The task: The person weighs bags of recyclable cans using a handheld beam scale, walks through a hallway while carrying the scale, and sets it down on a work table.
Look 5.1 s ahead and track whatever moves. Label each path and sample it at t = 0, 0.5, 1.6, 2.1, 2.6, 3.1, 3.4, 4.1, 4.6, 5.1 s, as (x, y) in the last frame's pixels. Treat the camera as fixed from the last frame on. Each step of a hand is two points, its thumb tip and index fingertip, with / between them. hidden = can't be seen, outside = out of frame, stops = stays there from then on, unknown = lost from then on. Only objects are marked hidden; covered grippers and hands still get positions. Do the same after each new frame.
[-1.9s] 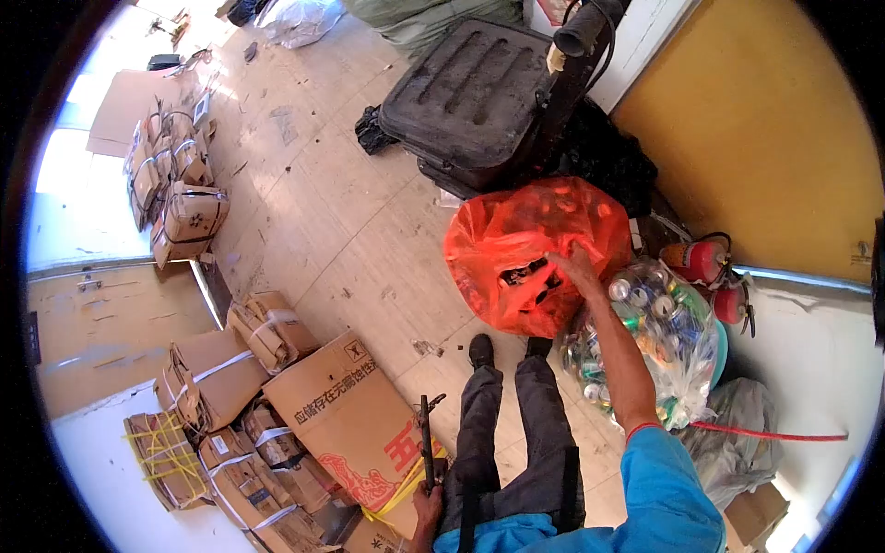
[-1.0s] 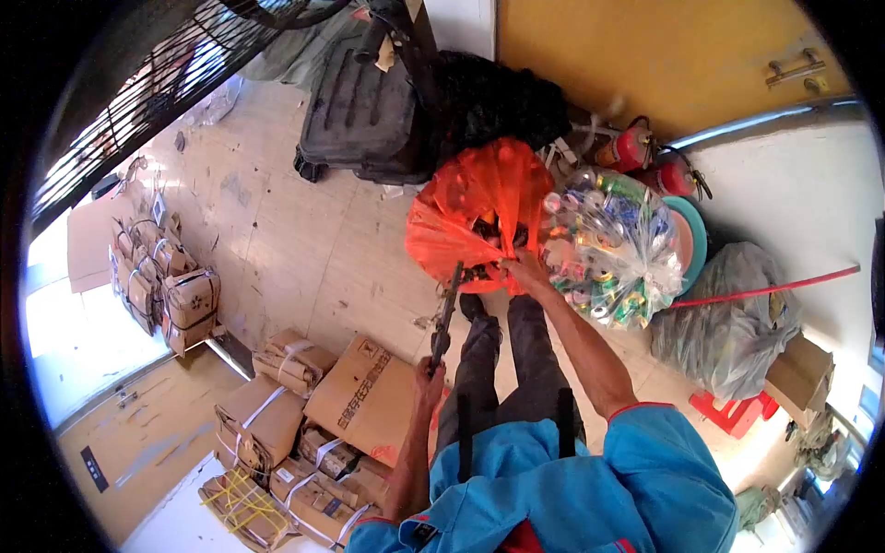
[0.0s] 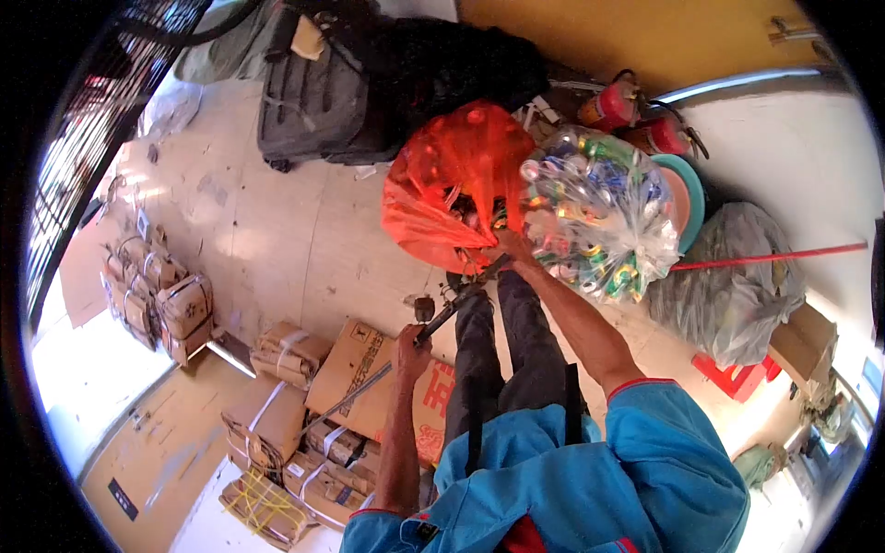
handheld beam scale: (431, 326) (436, 316) (444, 320) (456, 312) (469, 306) (484, 296) (500, 309) (469, 356) (530, 300) (545, 293)
red plastic bag of cans: (458, 187) (465, 181) (456, 183) (461, 181) (464, 182) (476, 179) (484, 180) (492, 246) (500, 227) (527, 219)
left hand: (425, 340)/(425, 328) (431, 332)/(428, 323) (442, 329)/(438, 320) (456, 322)/(452, 313) (469, 321)/(463, 308) (480, 314)/(476, 300) (497, 323)/(493, 309) (465, 372)/(457, 365) (539, 308)/(527, 281) (566, 302)/(560, 270)
right hand: (479, 248)/(485, 239) (496, 249)/(500, 243) (502, 247)/(505, 243) (515, 241)/(522, 227) (514, 247)/(512, 234) (517, 251)/(514, 236) (538, 244)/(534, 240) (520, 310)/(519, 301) (541, 285)/(537, 282) (549, 283)/(546, 277)

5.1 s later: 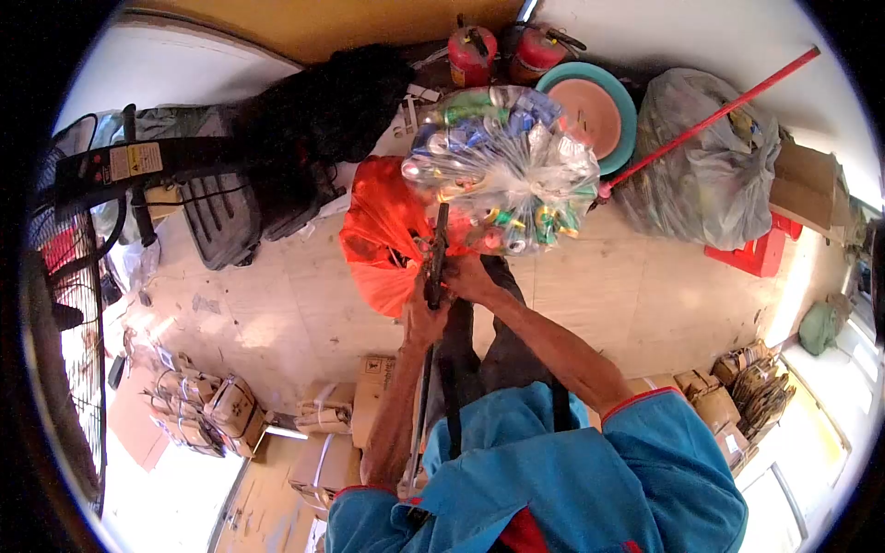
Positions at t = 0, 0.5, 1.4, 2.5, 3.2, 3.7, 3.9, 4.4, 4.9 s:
handheld beam scale: (434, 290) (428, 269) (407, 280) (412, 261) (407, 260) stops
red plastic bag of cans: (389, 232) (388, 228) (377, 225) (349, 232) (349, 233) (357, 231) (354, 231) (357, 229) (362, 227)
clear plastic bag of cans: (501, 169) (501, 169) (497, 170) (461, 176) stops
left hand: (450, 294)/(431, 266) (439, 269)/(430, 264) (415, 280)/(410, 276) (414, 261)/(410, 251) stops
right hand: (441, 277)/(439, 271) (439, 272)/(438, 262) (530, 192)/(535, 171) (431, 246)/(415, 217) (420, 249)/(424, 210) (424, 215)/(424, 216) (425, 225)/(425, 219) (423, 233)/(427, 227) (421, 242)/(426, 235)

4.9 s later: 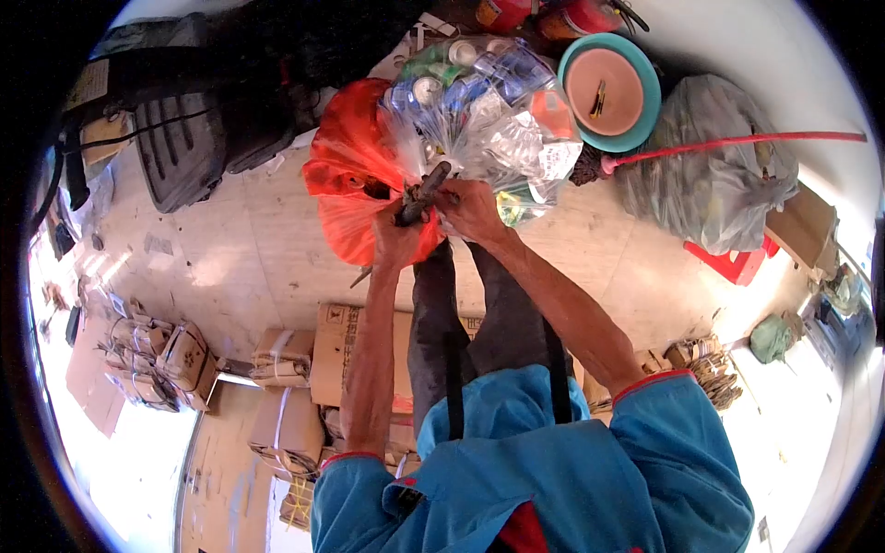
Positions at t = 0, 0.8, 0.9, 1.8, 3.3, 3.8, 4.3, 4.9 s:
handheld beam scale: (409, 213) (405, 227) (394, 239) (410, 215) (427, 197) (424, 197) (423, 257) (426, 281)
red plastic bag of cans: (359, 171) (345, 188) (337, 194) (344, 190) (350, 186) (349, 189) (343, 209) (331, 223)
clear plastic bag of cans: (483, 124) (469, 135) (459, 142) (471, 129) (472, 130) (472, 129) (467, 138) (457, 144)
left hand: (421, 213)/(424, 210) (418, 225)/(416, 215) (409, 230)/(406, 222) (419, 218)/(408, 221) (439, 198)/(431, 199) (437, 198)/(428, 194) (427, 276)/(428, 269) (429, 299)/(413, 291)
right hand: (435, 200)/(441, 192) (432, 227)/(436, 206) (411, 235)/(418, 208) (451, 197)/(457, 181) (456, 177)/(453, 170) (455, 178)/(453, 173) (453, 186)/(451, 176) (449, 189)/(452, 183)

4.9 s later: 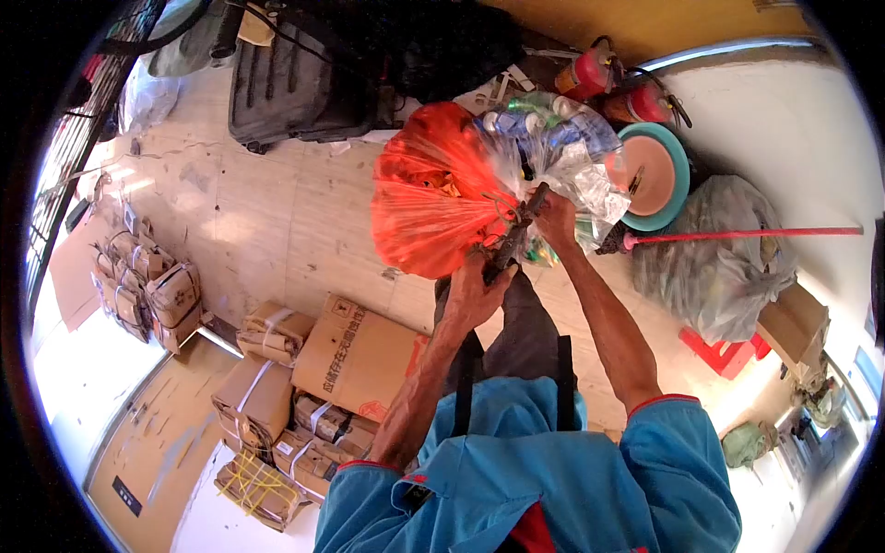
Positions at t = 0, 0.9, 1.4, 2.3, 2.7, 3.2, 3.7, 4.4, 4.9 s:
handheld beam scale: (498, 263) (482, 266) (482, 268) (524, 238) (520, 217) (507, 210) (503, 206) (517, 218) (513, 212)
red plastic bag of cans: (437, 189) (412, 201) (423, 192) (440, 186) (440, 182) stops
left hand: (509, 267)/(496, 258) (493, 272)/(483, 259) (489, 273)/(479, 267) (527, 247)/(522, 233) (533, 220)/(527, 221) (520, 213)/(518, 214) (514, 208)/(514, 208) (531, 218)/(523, 222) (522, 210)/(522, 214)
right hand: (530, 201)/(533, 199) (498, 171)/(499, 160) (508, 241)/(509, 222) (552, 203)/(560, 208) (552, 187)/(556, 189) (531, 174)/(536, 173) (530, 178)/(536, 188) (542, 196)/(551, 202) (546, 189)/(552, 192)

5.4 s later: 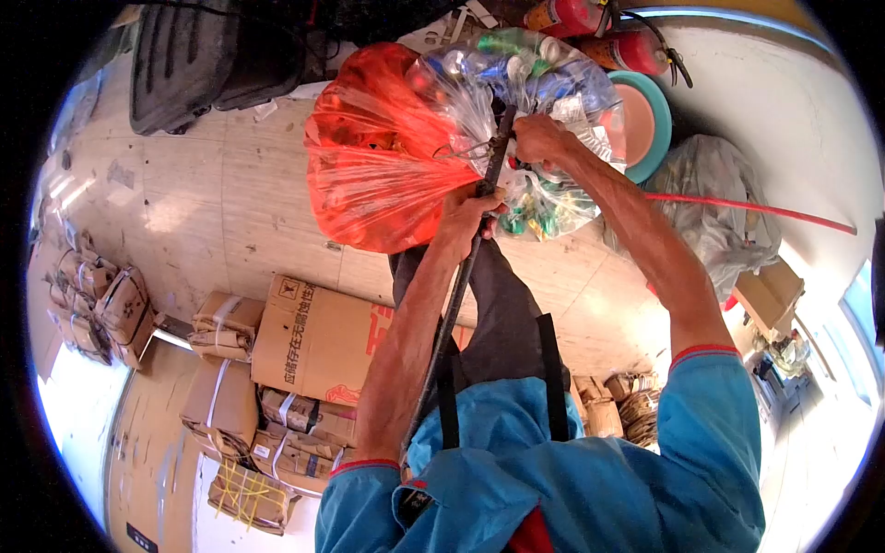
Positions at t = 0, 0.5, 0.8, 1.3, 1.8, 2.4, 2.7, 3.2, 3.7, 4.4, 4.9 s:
handheld beam scale: (485, 194) (490, 182) (492, 183) (494, 185) (491, 173) (501, 175) (513, 162) (508, 147) (486, 157) stops
left hand: (502, 193)/(502, 196) (508, 181)/(506, 186) (510, 183)/(508, 188) (511, 190)/(507, 192) (505, 175)/(501, 183) (515, 185)/(508, 170) (521, 181)/(513, 147) (513, 168)/(503, 168) (498, 177)/(494, 170) stops
right hand: (521, 150)/(529, 147) (514, 164)/(532, 160) (519, 161)/(520, 164) (540, 159)/(541, 163) (533, 152)/(537, 151) (544, 153)/(551, 156) (540, 161)/(550, 158) (537, 159)/(547, 152) (520, 142)/(531, 140) (525, 153)/(532, 147) (522, 155)/(521, 142)

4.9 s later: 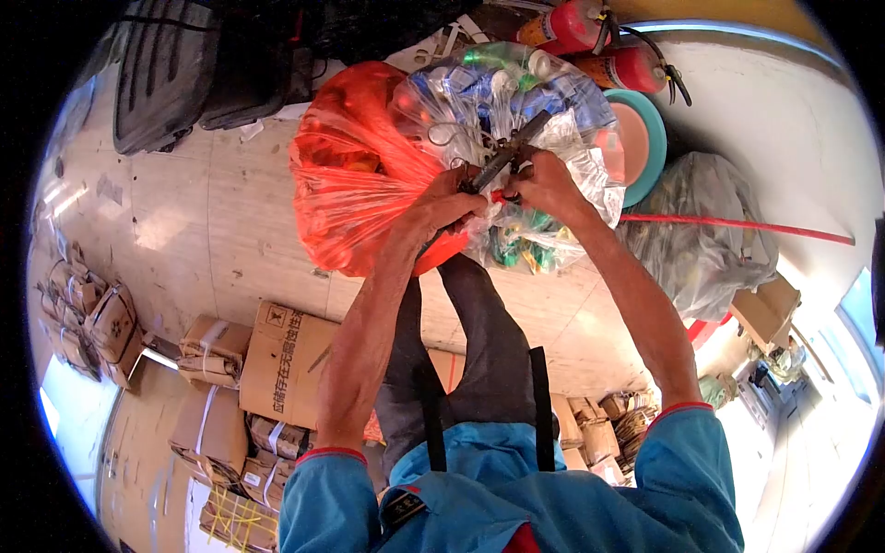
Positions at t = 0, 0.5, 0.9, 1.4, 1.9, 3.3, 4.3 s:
handheld beam scale: (474, 184) (480, 205) (479, 208) (481, 226) (477, 228) (460, 298) (458, 315)
red plastic bag of cans: (368, 169) (364, 168) (363, 169) (363, 179) (364, 178) (352, 187) (327, 228)
clear plastic bag of cans: (513, 144) (515, 140) (515, 138) (520, 144) (519, 144) (539, 144) (541, 168)
left hand: (482, 207)/(481, 198) (487, 219)/(483, 182) (488, 222)/(481, 188) (488, 239)/(474, 187) (482, 237)/(478, 182) (469, 313)/(456, 285) (475, 307)/(466, 265)
right hand: (512, 185)/(511, 171) (515, 195)/(521, 175) (510, 195)/(516, 181) (509, 208)/(508, 191) (516, 210)/(508, 199) (501, 218)/(500, 202) (488, 278)/(461, 259)

